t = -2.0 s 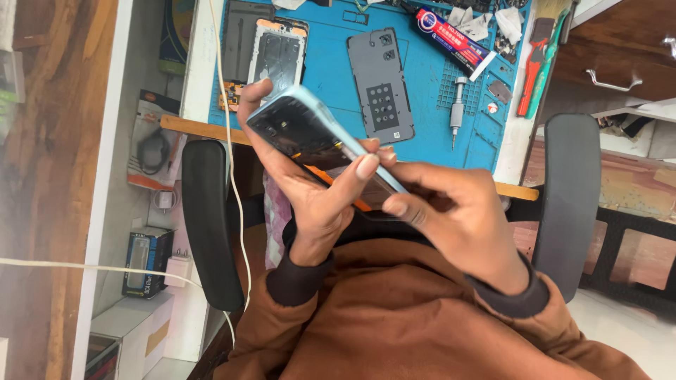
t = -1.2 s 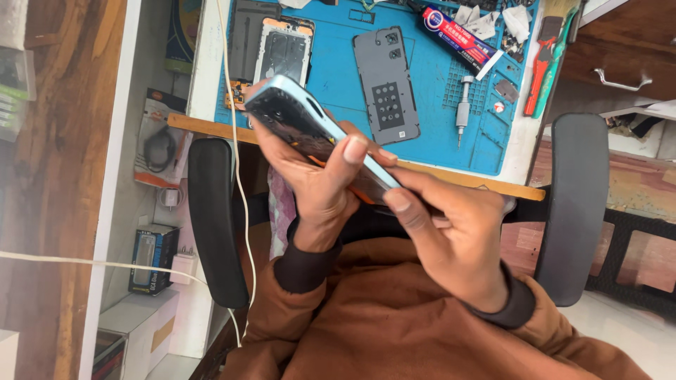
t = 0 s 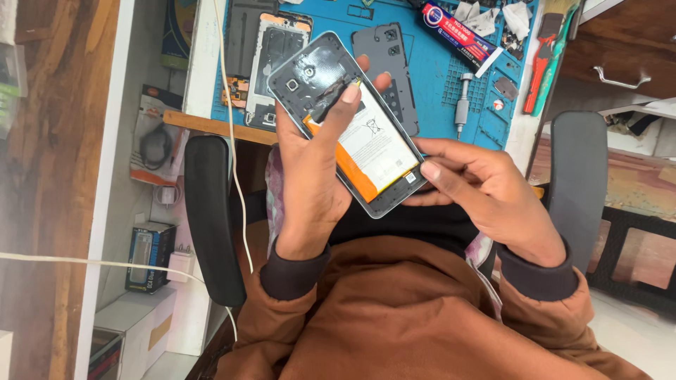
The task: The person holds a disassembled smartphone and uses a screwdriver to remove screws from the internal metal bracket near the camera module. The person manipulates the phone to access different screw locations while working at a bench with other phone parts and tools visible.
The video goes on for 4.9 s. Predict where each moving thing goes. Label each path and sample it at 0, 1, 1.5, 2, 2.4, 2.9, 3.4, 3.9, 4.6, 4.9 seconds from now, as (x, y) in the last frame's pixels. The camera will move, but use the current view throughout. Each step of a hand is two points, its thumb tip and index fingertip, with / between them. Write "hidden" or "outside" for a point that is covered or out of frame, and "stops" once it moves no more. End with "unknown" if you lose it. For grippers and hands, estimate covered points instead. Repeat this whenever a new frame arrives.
disassembled smartphone with light blue frame: (349, 125) (362, 136) (359, 136) (354, 142) (355, 144) (358, 95) (394, 63) (389, 77) (433, 75) (419, 89)
left hand: (352, 94)/(331, 59) (387, 120)/(344, 69) (383, 123)/(340, 70) (381, 123)/(342, 69) (377, 124)/(338, 72) (376, 110)/(299, 56) (393, 119)/(368, 70) (373, 131)/(351, 85) (413, 182)/(395, 72) (407, 171)/(367, 59)
right hand: (431, 168)/(406, 145) (410, 149)/(410, 136) (409, 154)/(416, 141) (411, 161)/(415, 152) (415, 158)/(415, 148) (423, 171)/(428, 132) (419, 150)/(422, 122) (404, 157)/(443, 85) (464, 90)/(432, 84) (449, 102)/(421, 92)

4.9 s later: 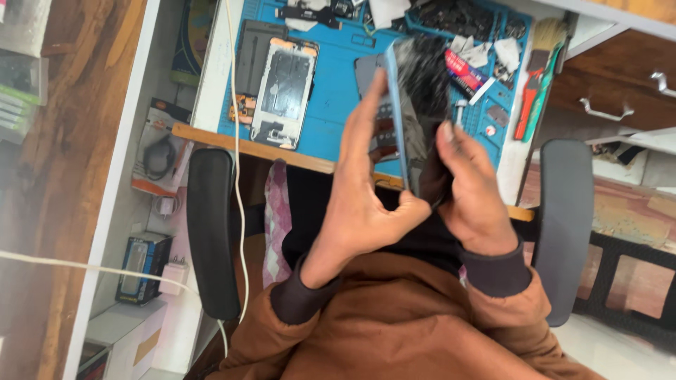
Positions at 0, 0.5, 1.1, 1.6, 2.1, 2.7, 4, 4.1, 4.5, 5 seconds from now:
disassembled smartphone with light blue frame: (420, 116) (400, 159) (414, 161) (453, 112) (468, 108) (447, 125) (483, 137) (481, 134) (471, 132) (473, 136)
left hand: (408, 191)/(373, 89) (376, 157)/(373, 62) (398, 168)/(382, 78) (439, 200)/(437, 148) (439, 191)/(441, 144) (438, 206)/(457, 153) (424, 227)/(457, 165) (423, 251)/(450, 187) (426, 219)/(426, 191) (419, 213)/(417, 189)
right hand: (447, 129)/(422, 119) (428, 157)/(402, 149) (438, 152)/(407, 159) (474, 123)/(436, 127) (467, 128)/(443, 137) (468, 131)/(424, 135) (479, 189)/(423, 141) (473, 189)/(427, 139) (437, 236)/(438, 104) (415, 236)/(472, 99)

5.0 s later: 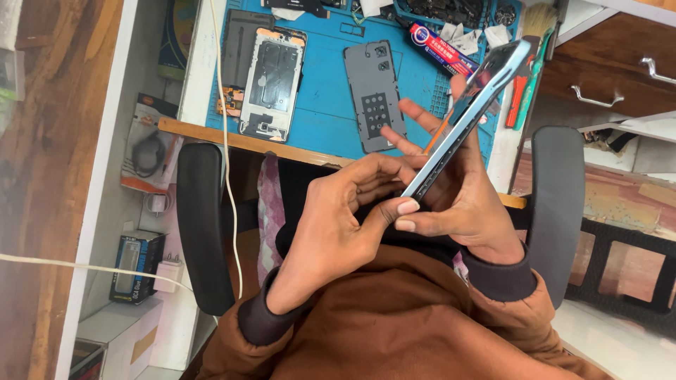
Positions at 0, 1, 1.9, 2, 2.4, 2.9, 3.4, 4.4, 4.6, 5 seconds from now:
disassembled smartphone with light blue frame: (465, 121) (395, 158) (417, 167) (421, 168) (428, 179) (451, 128) (451, 132) (467, 109) (471, 110) (476, 111)
left hand: (410, 201)/(408, 177) (392, 165)/(431, 90) (377, 197)/(410, 113) (378, 199)/(422, 102) (397, 195)/(429, 130) (411, 78)/(409, 36) (421, 147)/(403, 43) (463, 200)/(460, 154) (467, 190)/(472, 152) (465, 189)/(474, 159)
right hand: (406, 225)/(464, 83) (381, 248)/(425, 119) (409, 214)/(446, 128) (420, 209)/(448, 130) (433, 206)/(450, 134) (446, 169)/(435, 149) (436, 185)/(451, 128) (570, 179)/(467, 107) (572, 182)/(471, 111) (576, 178)/(474, 115)

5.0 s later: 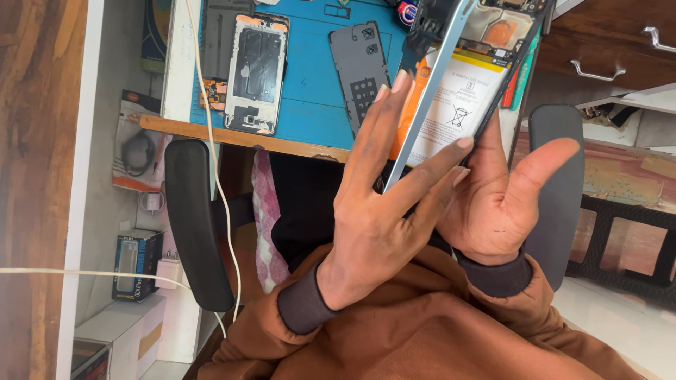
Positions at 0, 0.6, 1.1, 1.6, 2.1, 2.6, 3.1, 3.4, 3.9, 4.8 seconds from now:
disassembled smartphone with light blue frame: (463, 90) (443, 103) (422, 98) (423, 100) (421, 101) (424, 104) (429, 110) (424, 110) (418, 111) (424, 115)
left hand: (453, 174)/(460, 142) (401, 183)/(405, 134) (394, 187)/(417, 161) (396, 193)/(408, 173) (401, 186)/(406, 170) (395, 190)/(402, 175) (409, 183)/(393, 188) (407, 182)/(391, 188) (403, 187)/(387, 187) (403, 181)/(380, 190)
right hand: (570, 157)/(464, 94) (472, 202)/(466, 80) (459, 187)/(466, 68) (475, 166)/(463, 65) (455, 175)/(463, 67) (492, 122)/(461, 73) (493, 98)/(457, 89) (482, 99)/(453, 84) (476, 99)/(448, 77) (479, 80)/(469, 71)

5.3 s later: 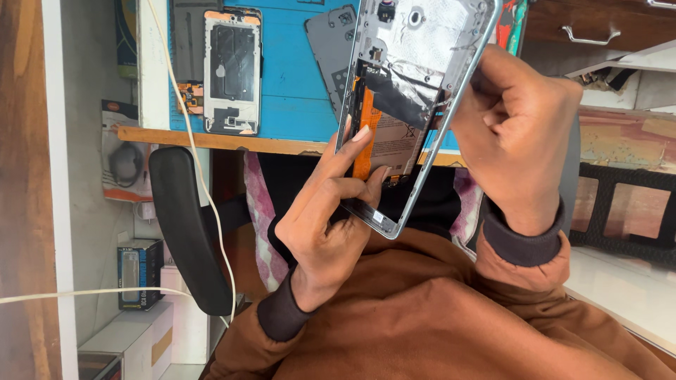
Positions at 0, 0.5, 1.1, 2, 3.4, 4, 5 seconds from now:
disassembled smartphone with light blue frame: (407, 106) (404, 106) (396, 107) (393, 107) (358, 112) (355, 110) (345, 100)
left hand: (385, 173)/(359, 190) (385, 174)/(363, 193) (390, 176)/(360, 193) (388, 178)/(361, 195) (382, 176)/(386, 161) (360, 173)/(374, 168) (349, 153)/(365, 149)
right hand: (455, 70)/(457, 78) (459, 72)/(454, 88) (439, 77)/(435, 64) (443, 83)/(435, 64) (399, 127)/(407, 48) (407, 134)/(421, 51) (403, 176)/(399, 46)

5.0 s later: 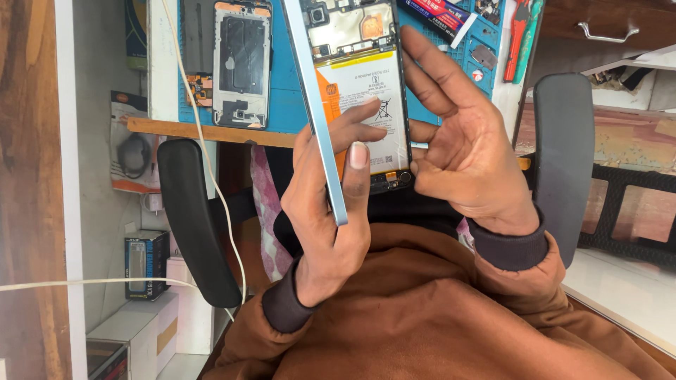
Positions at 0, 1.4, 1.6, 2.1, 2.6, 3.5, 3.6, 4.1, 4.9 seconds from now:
disassembled smartphone with light blue frame: (357, 93) (376, 86) (379, 88) (385, 86) (379, 95) (419, 177) (419, 181) (367, 163) (318, 132)
left hand: (361, 147)/(377, 144) (422, 188)/(417, 157) (424, 196)/(418, 166) (407, 180)/(377, 111) (327, 65)/(330, 40) (385, 190)/(390, 163) (381, 189)/(386, 168) (314, 172)/(341, 151) (200, 118)/(234, 113)
right hand: (414, 172)/(413, 38) (457, 95)/(409, 67) (450, 92)/(411, 62) (435, 100)/(416, 59) (431, 108)/(413, 68) (479, 191)/(438, 149) (474, 185)/(435, 149) (411, 151)/(387, 125) (386, 148)/(375, 116)

